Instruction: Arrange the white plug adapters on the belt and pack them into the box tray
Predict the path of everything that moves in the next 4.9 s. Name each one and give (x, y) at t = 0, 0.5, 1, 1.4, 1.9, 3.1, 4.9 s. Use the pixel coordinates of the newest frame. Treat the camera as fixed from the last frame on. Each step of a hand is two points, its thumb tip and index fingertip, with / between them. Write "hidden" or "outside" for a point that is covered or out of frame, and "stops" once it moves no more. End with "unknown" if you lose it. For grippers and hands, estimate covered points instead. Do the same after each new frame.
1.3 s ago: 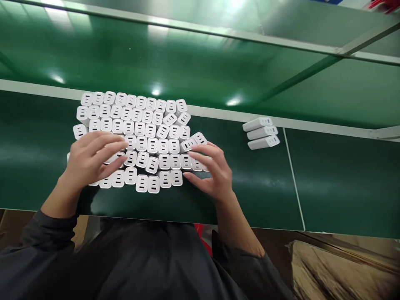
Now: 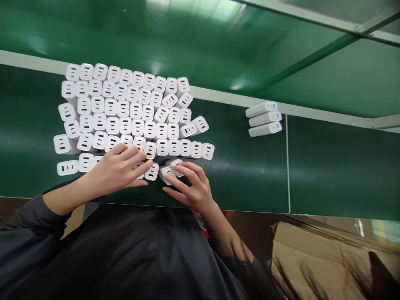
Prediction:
white plug adapter: (166, 175) (171, 183) (183, 190) (186, 192) (186, 190) (188, 183) hidden
white plug adapter: (176, 167) (176, 172) (179, 177) (181, 182) (176, 182) (176, 180) hidden
white plug adapter: (151, 171) (153, 177) (157, 182) (154, 189) (152, 186) (151, 180) hidden
white plug adapter: (140, 172) (143, 172) (147, 171) (154, 175) (164, 180) (163, 175) hidden
left hand: (147, 179)/(148, 162) (148, 180)/(153, 168) (154, 197)/(164, 167) (152, 186)/(174, 177) (143, 179)/(176, 173) (156, 186)/(181, 166) (94, 166)/(94, 146)
right hand: (164, 184)/(163, 177) (173, 188)/(175, 171) (186, 192)/(178, 169) (182, 196)/(174, 174) (190, 185)/(171, 174) (176, 188)/(178, 160) (269, 134)/(291, 130)

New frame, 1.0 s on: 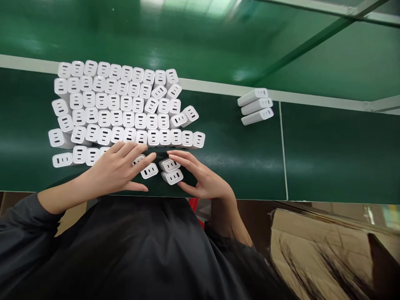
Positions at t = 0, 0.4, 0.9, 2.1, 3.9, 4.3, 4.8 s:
white plug adapter: (173, 177) (177, 179) (177, 176) (178, 169) hidden (250, 156) (250, 156)
white plug adapter: (169, 165) (172, 169) (167, 170) (166, 167) hidden (246, 147) (246, 147)
white plug adapter: (149, 171) (146, 177) (144, 174) (144, 169) hidden (241, 129) (241, 129)
white plug adapter: (139, 161) (146, 164) (155, 167) (155, 163) hidden (243, 138) (243, 138)
left hand: (148, 186)/(155, 156) (145, 175)/(165, 165) (136, 168)/(165, 160) (149, 175)/(169, 152) (89, 158)/(85, 137) (91, 162)/(92, 150) (90, 170)/(85, 153)
right hand: (178, 180)/(168, 156) (175, 184)/(165, 162) (182, 173)/(162, 162) (168, 176)/(168, 148) (260, 121)/(282, 116) (149, 167)/(136, 154) (123, 168)/(109, 147)

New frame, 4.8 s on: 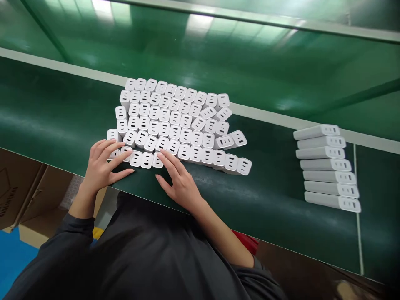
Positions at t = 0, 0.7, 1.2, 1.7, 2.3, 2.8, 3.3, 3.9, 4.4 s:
white plug adapter: (114, 154) (114, 154) hidden hidden (118, 156) (119, 162) (127, 172) (153, 174) (157, 170)
white plug adapter: (126, 152) (126, 152) (126, 154) (131, 161) (137, 170) (137, 170) (139, 169) (163, 176) (168, 174)
white plug adapter: (136, 158) (136, 158) (137, 158) (143, 160) (150, 171) (150, 170) (150, 171) (174, 179) (179, 179)
white plug adapter: (147, 160) (154, 169) (156, 172) (157, 173) (161, 175) (162, 174) (162, 173) (186, 182) (191, 183)
white plug adapter: (159, 160) (169, 170) (169, 174) (168, 178) hidden hidden (174, 178) (197, 189) (202, 188)
left hand: (129, 168)/(132, 152) (149, 178)/(159, 181) (135, 166)/(129, 146) (138, 169)/(138, 152) (124, 169)/(122, 149) (125, 174)/(128, 152) (142, 186)/(146, 154) (163, 186)/(180, 167) (160, 191)/(180, 160)
right hand: (160, 174)/(158, 152) (172, 180)/(166, 170) (156, 183)/(153, 169) (156, 179)/(151, 163) (155, 179)/(151, 163) (156, 178)/(151, 162) (161, 182)/(160, 158) (181, 189)/(183, 167) (184, 197)/(193, 165)

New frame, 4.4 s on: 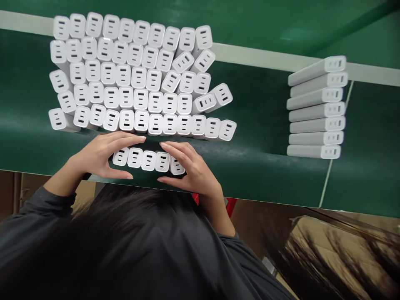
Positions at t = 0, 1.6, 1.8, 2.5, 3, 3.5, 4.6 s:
white plug adapter: (121, 156) (113, 159) (114, 159) (118, 155) (119, 156) (117, 158) (123, 167)
white plug adapter: (149, 160) (240, 169) (290, 195) (313, 162) stops
white plug adapter: (162, 162) (259, 157) (309, 186) (306, 173) stops
white plug adapter: (177, 164) (175, 161) (175, 161) (175, 161) (175, 161) (175, 161) (137, 162)
white plug adapter: (227, 130) (227, 130) (227, 130) (227, 130) (227, 130) (227, 130) (211, 129)
left hand: (132, 177)/(145, 139) (131, 177)/(143, 141) (131, 175)/(143, 141) (125, 165)/(138, 138) (130, 168)/(143, 140) (134, 168)/(144, 142) (140, 168)/(141, 149)
right hand: (159, 178)/(161, 142) (242, 173)/(288, 149) (285, 184)/(334, 179) (297, 156)/(352, 149) (330, 168)/(382, 162) (170, 172)/(172, 147) (200, 139)/(207, 114)

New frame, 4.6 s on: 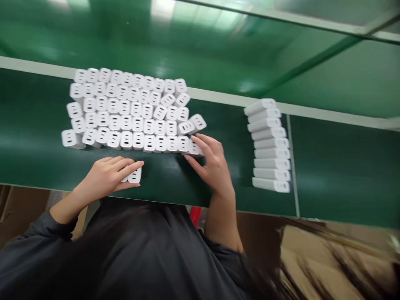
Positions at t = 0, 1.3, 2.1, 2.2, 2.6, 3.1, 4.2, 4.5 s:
white plug adapter: (124, 177) (4, 160) (4, 160) (4, 160) (4, 160) (4, 160) hidden hidden
white plug adapter: (135, 174) (41, 152) stops
white plug adapter: (196, 148) hidden hidden hidden hidden hidden (192, 158) (200, 175)
white plug adapter: (184, 144) (194, 149) hidden hidden hidden hidden hidden (192, 175)
white plug adapter: (172, 143) (172, 143) (184, 143) (184, 143) (184, 143) (184, 143) (182, 154) (180, 170)
white plug adapter: (161, 143) (161, 143) (161, 143) (161, 143) (161, 143) (161, 143) (171, 153) (169, 164)
white plug adapter: (149, 142) (149, 142) (161, 145) (160, 146) (160, 146) (160, 146) hidden hidden
white plug adapter: (138, 142) (149, 144) (149, 144) (149, 143) (149, 143) (146, 150) hidden hidden
left hand: (138, 180)/(139, 163) (143, 158)/(155, 139) (149, 159)/(163, 147) (148, 159)/(163, 141) (147, 154)/(151, 134) (146, 159)/(151, 153) (165, 163)/(175, 154) (162, 181)/(176, 162)
right hand: (188, 155)/(191, 136) (185, 158)/(185, 136) (182, 157)/(179, 138) (182, 156)/(180, 137) (183, 157)/(183, 137) (184, 156)/(185, 138) (183, 165)/(175, 154) (185, 185)/(191, 156)

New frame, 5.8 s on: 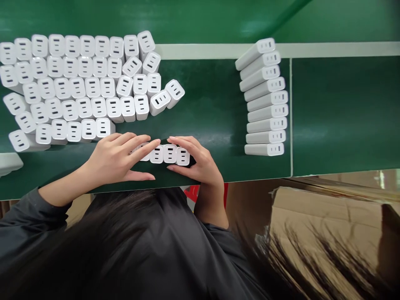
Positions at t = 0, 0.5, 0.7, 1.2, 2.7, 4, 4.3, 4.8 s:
white plug adapter: (170, 153) (165, 155) (164, 155) (166, 154) (262, 162) (273, 158) stops
white plug adapter: (255, 53) (255, 53) (255, 53) (255, 53) (255, 53) (255, 53) (255, 53) (292, 33)
white plug adapter: (260, 65) (260, 65) (260, 65) (260, 65) (260, 65) (290, 62) (291, 66) (294, 62)
white plug adapter: (260, 77) (260, 77) (260, 77) (260, 77) (260, 77) (284, 78) (288, 81) (292, 74)
left hand: (153, 177)/(157, 142) (126, 175)/(135, 138) (125, 168)/(131, 136) (123, 160)/(137, 140) unknown
right hand: (168, 165)/(168, 138) (166, 166)/(165, 140) (166, 166)/(165, 140) (164, 163)/(161, 142) (251, 161)/(271, 156) (295, 44)/(308, 26) (284, 54)/(315, 25) (280, 29)/(290, 33)

